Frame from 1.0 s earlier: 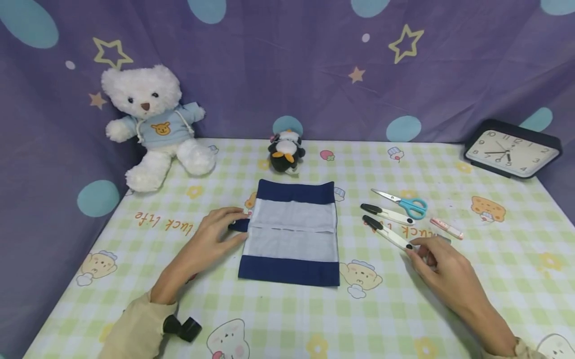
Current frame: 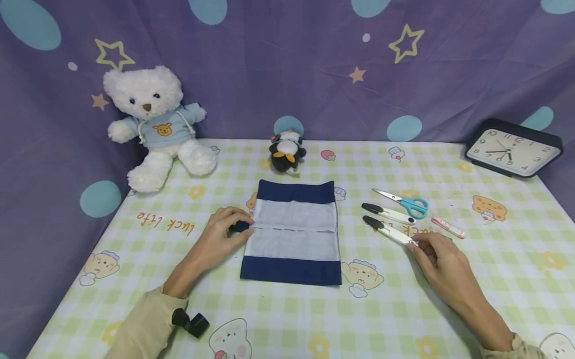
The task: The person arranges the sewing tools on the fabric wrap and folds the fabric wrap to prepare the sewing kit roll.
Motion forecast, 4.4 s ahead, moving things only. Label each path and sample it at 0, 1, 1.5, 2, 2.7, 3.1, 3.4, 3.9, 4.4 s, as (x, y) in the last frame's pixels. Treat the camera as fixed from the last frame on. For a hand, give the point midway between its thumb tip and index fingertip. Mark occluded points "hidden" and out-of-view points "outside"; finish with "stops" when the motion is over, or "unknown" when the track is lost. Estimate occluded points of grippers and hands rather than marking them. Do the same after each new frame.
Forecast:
white thread snips with black cap: (390, 231) (390, 223) (384, 220) (370, 215) (342, 209) (330, 209) (323, 209) (315, 208) (307, 206)
right hand: (404, 243) (411, 226) (407, 217) (392, 209) (361, 201) (347, 198) (340, 196) (328, 191) (316, 187)

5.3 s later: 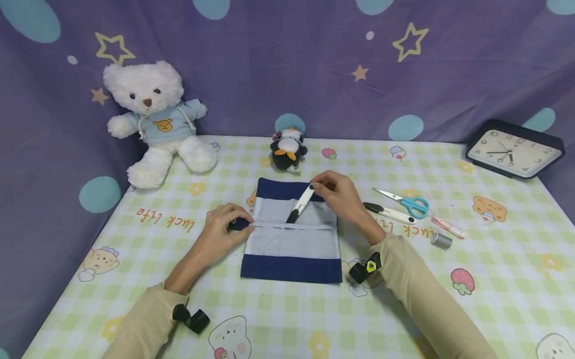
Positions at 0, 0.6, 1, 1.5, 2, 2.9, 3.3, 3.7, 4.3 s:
white thread snips with black cap: (300, 204) (296, 209) (294, 213) (291, 218) (290, 221) (288, 229) stops
right hand: (306, 183) (300, 186) (294, 190) (290, 194) (288, 198) (284, 205) (283, 207) (284, 206) (322, 197)

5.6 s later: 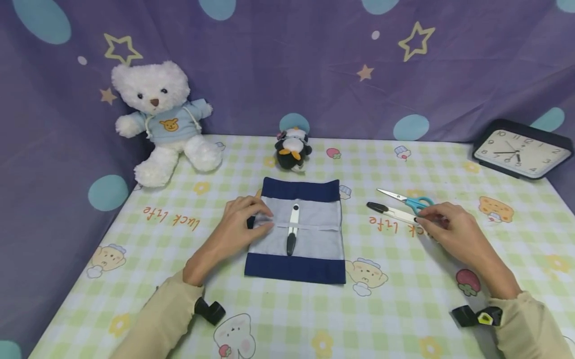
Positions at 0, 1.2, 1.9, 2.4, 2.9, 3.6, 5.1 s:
white thread snips with black cap: (393, 212) (395, 212) (394, 209) (394, 207) (395, 203) (386, 200) (345, 195)
right hand: (411, 218) (410, 221) (413, 214) (414, 209) (414, 202) (407, 194) (363, 184)

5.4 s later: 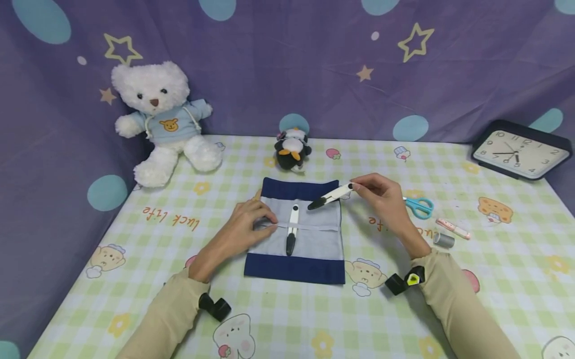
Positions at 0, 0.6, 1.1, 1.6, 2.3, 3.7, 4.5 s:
white thread snips with black cap: (330, 196) (310, 196) (301, 195) (296, 196) (290, 199) (284, 206) (284, 210)
right hand: (347, 185) (324, 182) (311, 178) (302, 175) (291, 176) (281, 183) (278, 189)

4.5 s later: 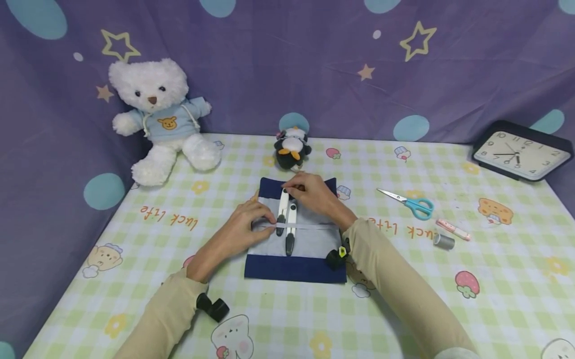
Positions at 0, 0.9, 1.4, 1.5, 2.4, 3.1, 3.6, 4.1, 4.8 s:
white thread snips with black cap: (283, 210) (282, 214) (281, 216) (281, 216) (281, 219) (280, 224) (281, 227) stops
right hand: (278, 189) (275, 192) (275, 194) (275, 194) (275, 198) (274, 201) (274, 206) stops

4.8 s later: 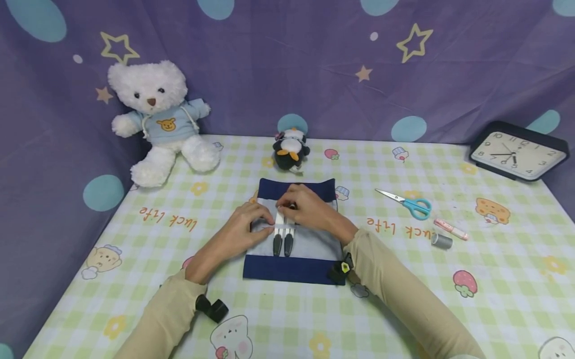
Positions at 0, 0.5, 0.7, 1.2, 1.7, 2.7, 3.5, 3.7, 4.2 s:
left hand: (267, 227) (267, 228) (263, 226) (249, 224) stops
right hand: (271, 209) (275, 202) (283, 198) (318, 195) (368, 192) (420, 202) stops

